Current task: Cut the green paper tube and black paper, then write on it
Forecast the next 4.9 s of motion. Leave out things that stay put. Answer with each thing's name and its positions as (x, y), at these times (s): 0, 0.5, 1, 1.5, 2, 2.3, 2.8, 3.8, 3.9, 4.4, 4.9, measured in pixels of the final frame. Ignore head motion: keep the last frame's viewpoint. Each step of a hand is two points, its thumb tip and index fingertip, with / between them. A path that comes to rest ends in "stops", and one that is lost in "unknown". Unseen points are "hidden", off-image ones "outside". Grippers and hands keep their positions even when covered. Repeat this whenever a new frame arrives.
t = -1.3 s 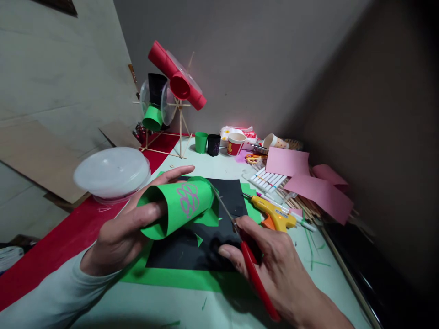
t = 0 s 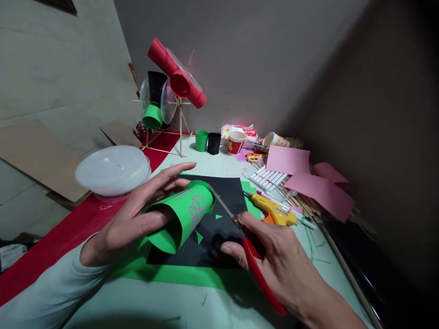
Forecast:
green paper tube with pink drawings: (181, 214) (178, 215) (174, 217) (163, 203) (194, 251) (199, 259) (211, 223) (177, 183) (179, 184) (177, 184) (186, 197)
red-handled scissors: (245, 239) (246, 240) (245, 239) (245, 235) (250, 216) (244, 219) (265, 207) (241, 238) (241, 237) (243, 237) (245, 236)
left hand: (169, 207)/(191, 165) (174, 211)/(191, 167) (167, 207)/(187, 161) (148, 185)/(178, 156) (200, 238)/(217, 191) (197, 252)/(224, 200) (202, 221)/(213, 184) (152, 176)/(174, 151) (153, 179)/(173, 153) (151, 179)/(172, 153) (162, 193)/(182, 163)
right hand: (221, 244)/(249, 249) (226, 241)/(250, 253) (226, 242)/(252, 254) (219, 246)/(247, 246) (225, 234)/(236, 220) (226, 236)/(234, 221) (237, 213)/(249, 203) (225, 244)/(236, 243) (225, 242)/(236, 242) (225, 239)/(237, 241) (224, 237)/(239, 240)

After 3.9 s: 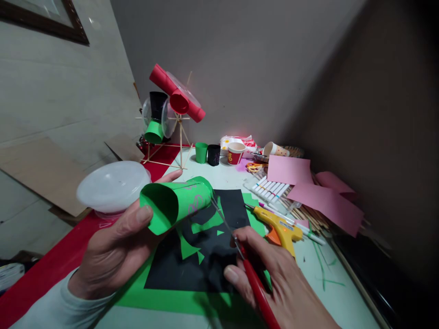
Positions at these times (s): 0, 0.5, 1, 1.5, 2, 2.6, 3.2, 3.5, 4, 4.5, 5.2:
green paper tube with pink drawings: (176, 203) (175, 203) (184, 216) (191, 224) (191, 223) (186, 223) (184, 226) (181, 225) (176, 225) (178, 233) (179, 239)
left hand: (150, 200)/(171, 170) (148, 200)/(170, 171) (158, 215)/(180, 179) (164, 226)/(188, 184) (169, 224)/(189, 184) (161, 219)/(185, 179) (155, 215)/(181, 175) (152, 212)/(179, 173) (145, 211)/(174, 171) (150, 219)/(178, 174) (157, 233)/(187, 176)
right hand: (225, 265)/(238, 264) (226, 261)/(239, 263) (225, 259)/(241, 262) (226, 256)/(245, 262) (227, 256)/(243, 265) (229, 259)/(249, 269) (231, 261)/(250, 274) (230, 261)/(249, 276) (229, 264)/(246, 276) stops

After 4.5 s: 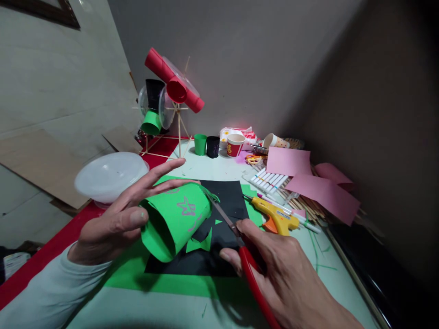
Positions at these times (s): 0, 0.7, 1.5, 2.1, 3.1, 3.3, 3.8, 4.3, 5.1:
green paper tube with pink drawings: (176, 219) (177, 224) (174, 227) (185, 220) (181, 225) (182, 226) (180, 228) (184, 236) (192, 253)
red-handled scissors: (242, 246) (242, 245) (242, 248) (243, 244) (242, 245) (241, 244) (242, 248) (249, 238) (254, 219)
left hand: (148, 205)/(176, 163) (154, 216)/(185, 164) (155, 223)/(187, 166) (166, 219)/(186, 170) (179, 215)/(186, 172) (179, 223)/(187, 174) (177, 223)/(186, 173) unknown
right hand: (224, 251)/(244, 260) (220, 255)/(242, 257) (223, 252)/(241, 261) (225, 246)/(239, 254) (218, 251)/(239, 256) (218, 251)/(239, 255) (224, 251)/(242, 263) (226, 241)/(244, 250) (231, 231)/(239, 221)

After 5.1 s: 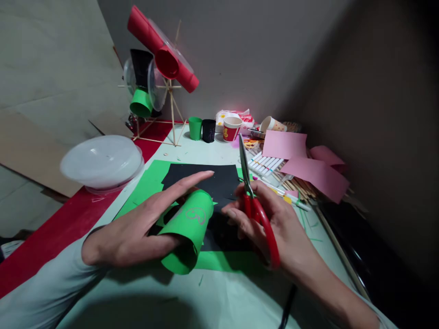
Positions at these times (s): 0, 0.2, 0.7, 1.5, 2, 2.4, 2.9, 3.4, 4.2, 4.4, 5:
green paper tube with pink drawings: (188, 229) (196, 241) (211, 238) (165, 189) (180, 200) (181, 201) (182, 199) (182, 199) (175, 196) (173, 197) (166, 200)
red-handled scissors: (250, 197) (257, 196) (262, 196) (243, 215) (235, 221) (235, 218) (235, 218) (236, 218) (236, 221) (235, 221) (231, 226)
left hand: (185, 236)/(208, 173) (189, 255)/(219, 181) (208, 249)/(223, 183) (145, 171)/(166, 146) (164, 188)/(173, 155) (163, 187)/(179, 156) (166, 185)/(181, 154) (165, 185)/(181, 156) (158, 179)/(174, 149) (158, 178)/(173, 148) (158, 179)/(173, 144)
right hand: (226, 210)/(234, 200) (228, 205)/(240, 192) (231, 202)/(246, 188) (218, 217)/(228, 208) (217, 225)/(224, 218) (218, 223)/(225, 215) (218, 223)/(225, 216) (219, 222)/(234, 228) (221, 225)/(238, 235) (220, 224)/(236, 234) (220, 229)/(234, 239)

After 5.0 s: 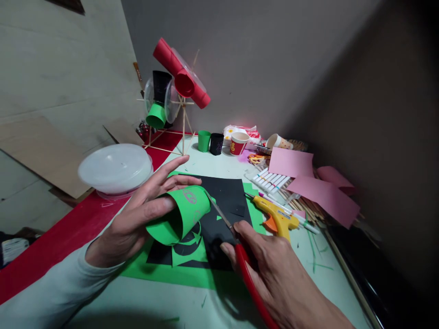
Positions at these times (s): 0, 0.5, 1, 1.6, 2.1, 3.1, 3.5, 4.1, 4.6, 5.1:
green paper tube with pink drawings: (178, 214) (181, 221) (179, 219) (180, 219) (181, 221) (184, 222) (184, 223) (177, 204) (175, 192) (170, 194)
red-handled scissors: (239, 244) (238, 241) (240, 243) (240, 241) (242, 243) (244, 244) (246, 241) (250, 222) (241, 234) (243, 234)
left hand: (175, 193)/(187, 159) (184, 209)/(187, 152) (185, 205)/(189, 153) (192, 208)/(192, 162) (193, 217)/(190, 162) (193, 228)/(202, 167) (185, 225)/(203, 172) (182, 189)/(198, 195) (181, 173)/(184, 187) (178, 180)/(171, 176)
right hand: (227, 247)/(241, 259) (225, 247)/(240, 254) (227, 246)/(241, 258) (223, 245)/(236, 249) (228, 244)/(240, 254) (229, 245)/(246, 255) (229, 240)/(247, 251) (236, 227)/(243, 228) (234, 238)/(240, 235) (236, 237)/(241, 235)

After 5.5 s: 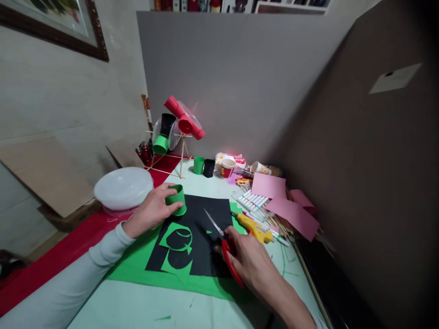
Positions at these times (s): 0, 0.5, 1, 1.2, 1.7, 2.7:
green paper tube with pink drawings: (176, 200) (206, 175) stops
red-handled scissors: (225, 241) (224, 242) (223, 243) (231, 237) (226, 221) (223, 226)
green paper offcut with round holes: (177, 249) (177, 249) (177, 249) (177, 249) (180, 253) (164, 267)
left hand: (187, 202)/(181, 201) (214, 174)/(213, 167) (213, 173)/(211, 166) (204, 164)/(203, 160) (180, 251)/(189, 232) (148, 267)/(179, 253)
right hand: (224, 246)/(226, 247) (225, 251)/(225, 248) (225, 253)/(224, 250) (225, 244)/(227, 242) (228, 237)/(227, 227) (178, 279)/(171, 271)

